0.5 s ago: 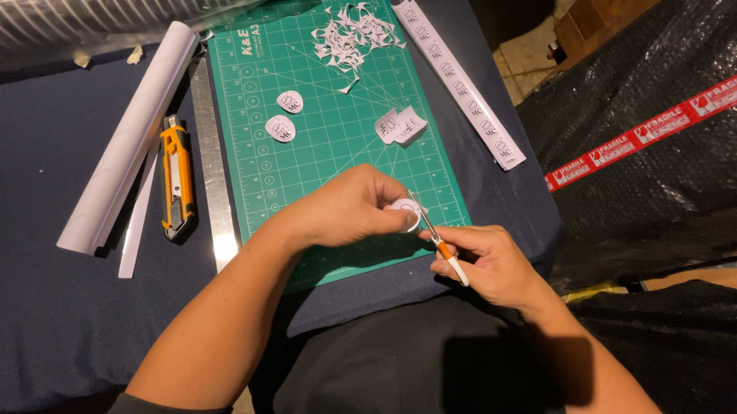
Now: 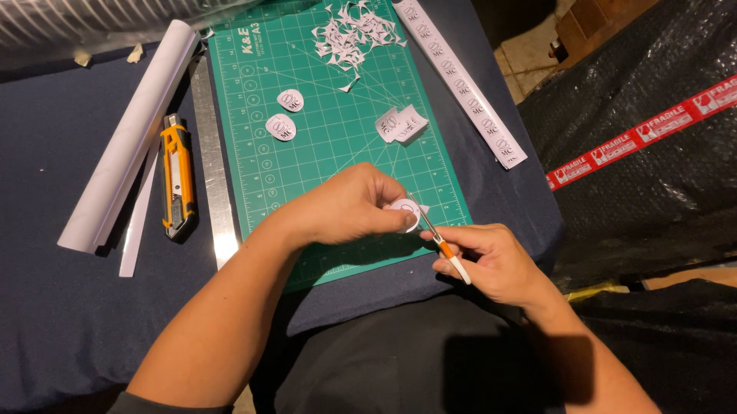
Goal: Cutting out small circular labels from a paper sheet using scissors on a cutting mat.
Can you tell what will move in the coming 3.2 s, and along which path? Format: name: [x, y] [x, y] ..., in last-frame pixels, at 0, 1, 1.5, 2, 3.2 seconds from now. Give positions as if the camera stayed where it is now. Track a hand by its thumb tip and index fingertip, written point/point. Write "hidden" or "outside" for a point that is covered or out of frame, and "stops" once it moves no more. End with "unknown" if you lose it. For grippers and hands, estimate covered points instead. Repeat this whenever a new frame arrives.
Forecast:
orange and white scissors: [440, 241] [480, 213] [507, 199] [515, 195] [507, 192]
round white paper label: [404, 214] [315, 143] [279, 113] stops
white paper trimmings: hidden [431, 220] [446, 216] hidden hidden
left hand: [407, 223]/[394, 234] [297, 117]/[278, 96] [426, 229]/[412, 227] [326, 23]/[327, 48] [391, 125]/[379, 130]
right hand: [433, 264]/[425, 235] [474, 230]/[459, 204] [497, 210]/[482, 184] [508, 209]/[492, 184] [498, 205]/[481, 203]

